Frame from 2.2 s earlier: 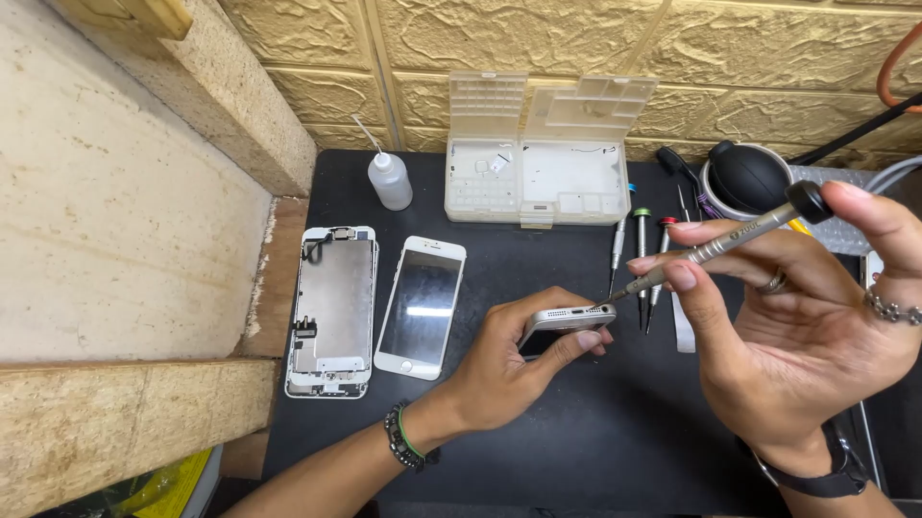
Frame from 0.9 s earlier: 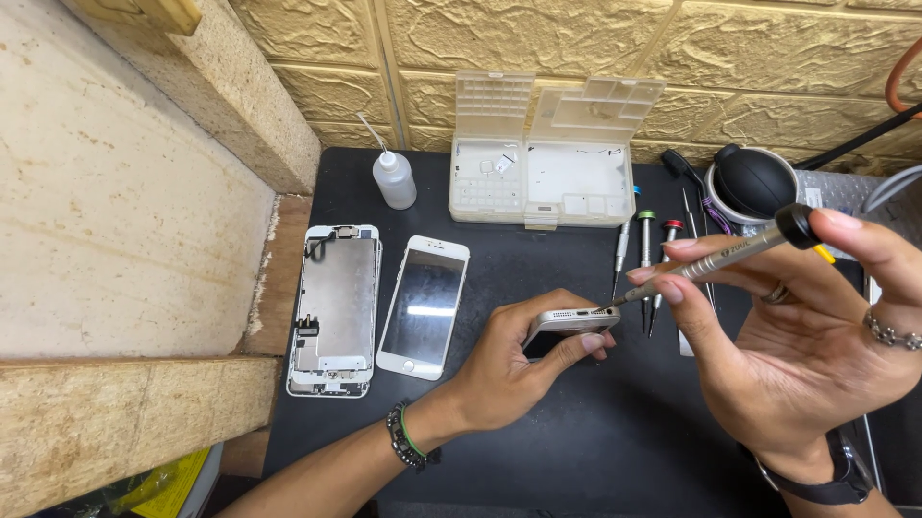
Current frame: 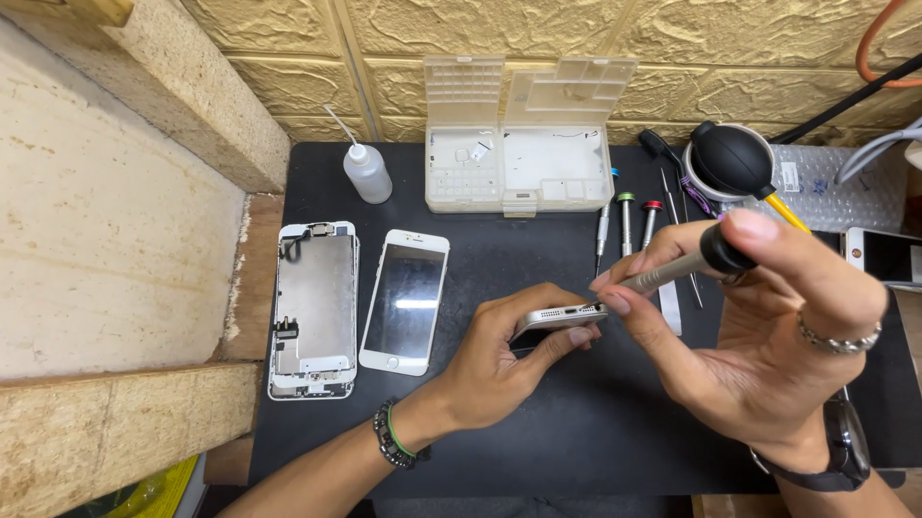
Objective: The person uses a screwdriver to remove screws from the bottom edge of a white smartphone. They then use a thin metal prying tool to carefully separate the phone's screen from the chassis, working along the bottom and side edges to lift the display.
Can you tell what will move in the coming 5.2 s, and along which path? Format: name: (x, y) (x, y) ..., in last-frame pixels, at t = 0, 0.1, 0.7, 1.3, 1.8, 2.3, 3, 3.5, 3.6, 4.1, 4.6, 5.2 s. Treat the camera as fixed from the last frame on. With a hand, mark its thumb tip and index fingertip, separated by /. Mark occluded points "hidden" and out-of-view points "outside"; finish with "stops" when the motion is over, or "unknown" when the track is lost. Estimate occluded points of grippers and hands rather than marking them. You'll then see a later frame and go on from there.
silver screwdriver with black cap: (674, 269) (674, 263) (681, 271) (680, 268) (683, 257) (664, 270) (668, 280) (720, 297) (694, 293) (696, 287) (785, 368) (885, 508)
small white and silver smartphone: (556, 322) (556, 323) (557, 325) (556, 322) (560, 329) (551, 323) (552, 327) (573, 341) (569, 334) (559, 327) (572, 331) (718, 356)
left hand: (590, 332)/(599, 317) (590, 335)/(600, 318) (592, 334)/(603, 322) (591, 333)/(598, 324) (584, 333)/(589, 324) (568, 333)/(575, 317) (571, 332)/(568, 328) (599, 343)/(604, 335) (594, 336)/(600, 331) (588, 333)/(597, 328) (578, 319)/(585, 296) (708, 331)/(692, 295)
right hand: (607, 286)/(749, 233) (608, 291)/(744, 215) (605, 282)/(749, 225) (638, 285)/(749, 215) (636, 284)/(735, 206) (602, 291)/(708, 224) (661, 307)/(751, 244) (654, 325)/(784, 244) (650, 297)/(758, 237) (645, 296)/(776, 233) (770, 369)/(836, 300) (871, 510)/outside

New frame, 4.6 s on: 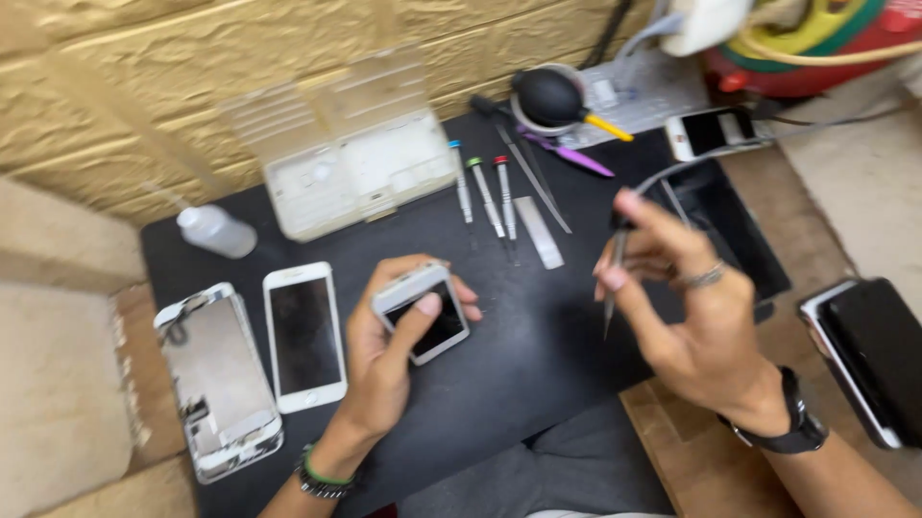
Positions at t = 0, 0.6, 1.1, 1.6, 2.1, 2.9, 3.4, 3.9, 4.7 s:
silver screwdriver with black cap: (615, 269) (753, 346) (766, 354) (775, 363) (774, 361) (785, 354) (816, 342) (865, 336) (760, 347)
small white and silver smartphone: (422, 312) (529, 284) (768, 210) (804, 190) (788, 196) (795, 217) (802, 211) stops
large black smartphone: (879, 360) (879, 360) (879, 360) (879, 360) (879, 360) (879, 360) (879, 360) (879, 360) (906, 362)
left hand: (433, 297)/(440, 273) (536, 265)/(517, 239) (742, 188)/(730, 162) (805, 166)/(778, 149) (787, 188)/(766, 148) (774, 256)/(771, 161) (785, 263)/(780, 165) (795, 375)/(833, 330) (786, 410)/(757, 394)
right hand: (609, 274)/(627, 198) (746, 352)/(767, 303) (757, 358)/(789, 318) (759, 373)/(787, 335) (764, 367)/(778, 333) (772, 365)/(796, 328) (799, 356)/(829, 315) (839, 340)/(909, 298) outside

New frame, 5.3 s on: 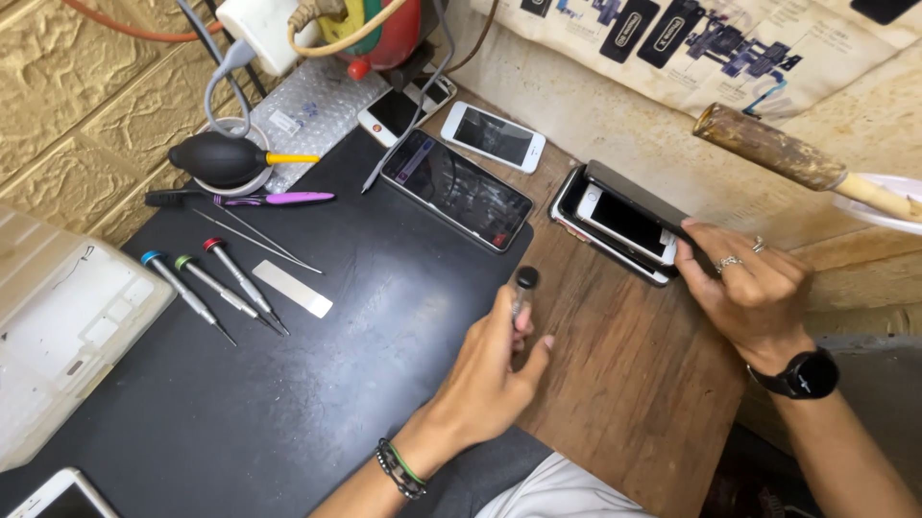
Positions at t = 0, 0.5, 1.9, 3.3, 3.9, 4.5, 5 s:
silver screwdriver with black cap: (521, 295) (662, 286) (302, 464) (108, 386) (62, 408) (183, 371) (169, 352)
small white and gold smartphone: (627, 224) (627, 231) (360, 293) (216, 372) (190, 389) (102, 463) (115, 451)
large black smartphone: (644, 200) (648, 206) (638, 228) (548, 246) stops
left hand: (550, 339)/(531, 329) (631, 260)/(635, 253) (312, 345)/(306, 444) (192, 386)/(153, 422) (167, 407)/(72, 376) (12, 450)/(8, 415) (2, 453)/(50, 427)
right hand: (685, 229)/(689, 231) (683, 235)/(688, 228) (674, 258)/(674, 256) (213, 383)/(166, 341) (29, 353)/outside (189, 382)/(169, 370) (195, 375)/(160, 413)

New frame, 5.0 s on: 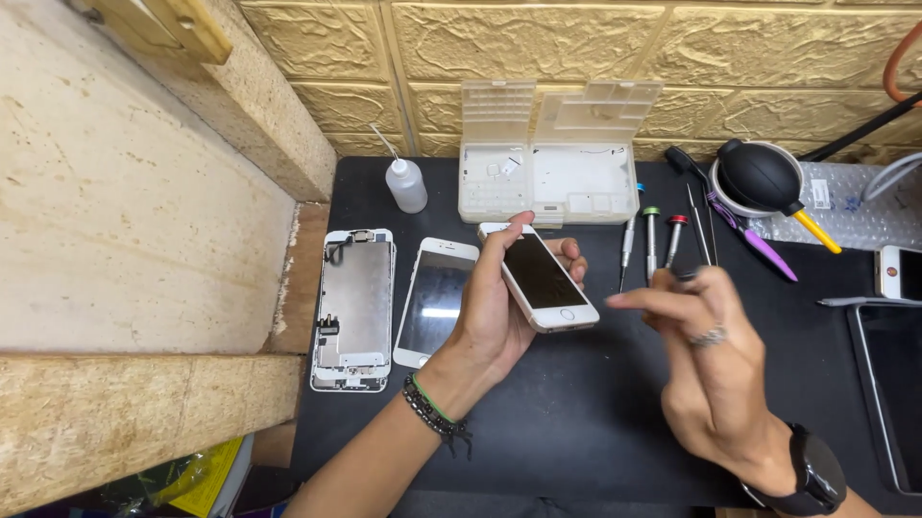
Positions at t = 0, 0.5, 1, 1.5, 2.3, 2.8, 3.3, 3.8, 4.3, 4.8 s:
silver screwdriver with black cap: (683, 279) (748, 257) (694, 170) (791, 149) (707, 227) (693, 236) (667, 242) (675, 248) stops
small white and gold smartphone: (539, 276) (588, 289) (608, 306) (594, 294) (565, 308) (566, 307) (570, 311) (580, 308) (574, 308) (572, 309)
left hand: (522, 219)/(537, 228) (568, 250)/(577, 250) (615, 336)/(618, 298) (618, 297)/(651, 252) (556, 263)/(615, 314) (558, 265)/(614, 310) (558, 280)/(607, 307) (569, 276)/(629, 304) (565, 280)/(619, 313) (563, 277)/(614, 312)
right hand: (668, 306)/(621, 300) (659, 299)/(649, 280) (708, 186)/(681, 149) (798, 156)/(911, 42) (691, 232)/(791, 168) (660, 240)/(768, 179) (622, 268)/(718, 231) (631, 287)/(726, 217) (632, 258)/(757, 213) (634, 256)/(752, 219)

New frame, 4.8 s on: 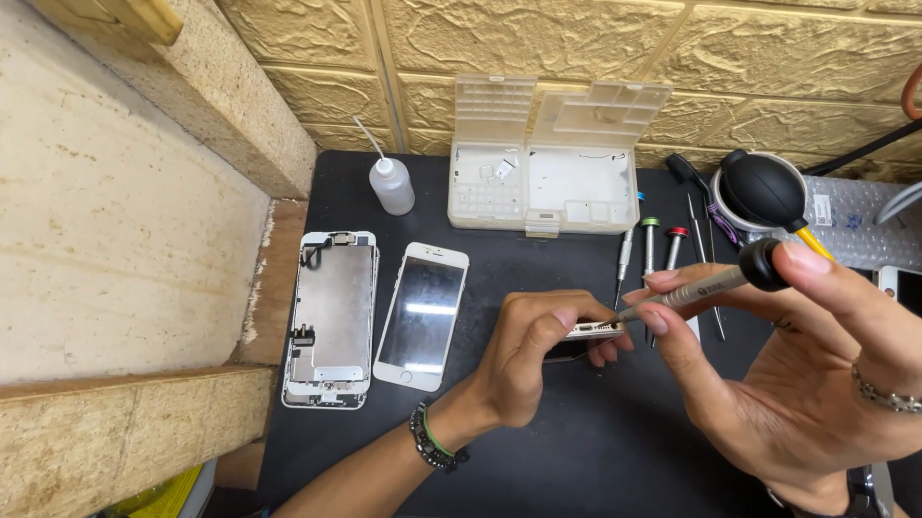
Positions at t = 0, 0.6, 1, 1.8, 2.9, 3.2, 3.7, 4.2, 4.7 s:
right hand: (653, 290)/(801, 266) (654, 305)/(776, 265) (644, 308)/(781, 256) (626, 330)/(796, 264) (655, 288)/(800, 215) (653, 289)/(793, 221) (641, 300)/(791, 241) (628, 317)/(787, 240) (650, 296)/(794, 228)

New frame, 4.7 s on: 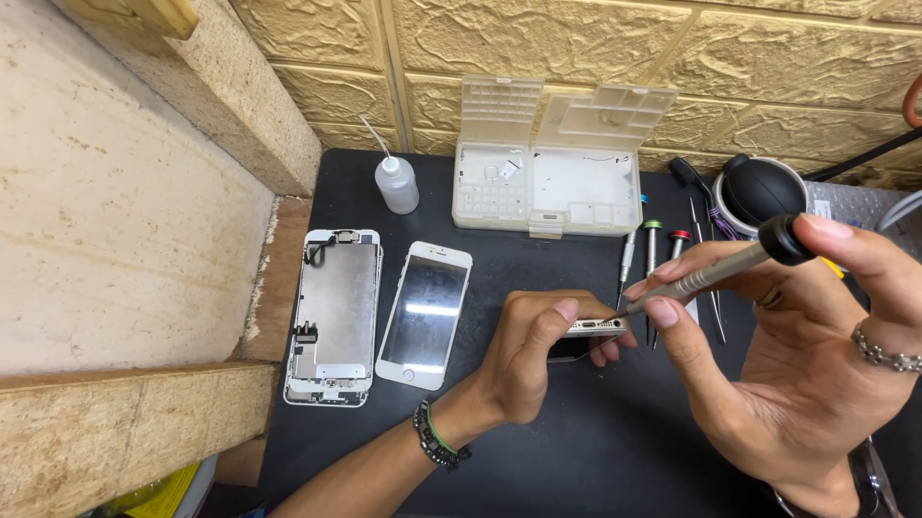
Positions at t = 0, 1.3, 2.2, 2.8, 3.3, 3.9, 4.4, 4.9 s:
silver screwdriver with black cap: (710, 275) (661, 238) (640, 243) (642, 236) (621, 249) (661, 233) (652, 250) (638, 254)
small white and gold smartphone: (582, 338) (578, 337) (571, 359) (574, 357) (575, 360) (572, 363) (566, 367) (559, 369)
left hand: (571, 301)/(628, 345) (567, 284)/(619, 337) (575, 261)/(612, 333) (580, 268)/(610, 335) (589, 273)/(604, 368) (585, 270)/(615, 339) (590, 275)/(611, 350) (591, 278)/(600, 377)
right hand: (657, 297)/(802, 231) (615, 313)/(601, 281) (612, 306)/(607, 276) (612, 310)/(600, 303) (614, 306)/(596, 309) (623, 315)/(604, 301) (618, 327)/(610, 301) (612, 333)/(612, 301)

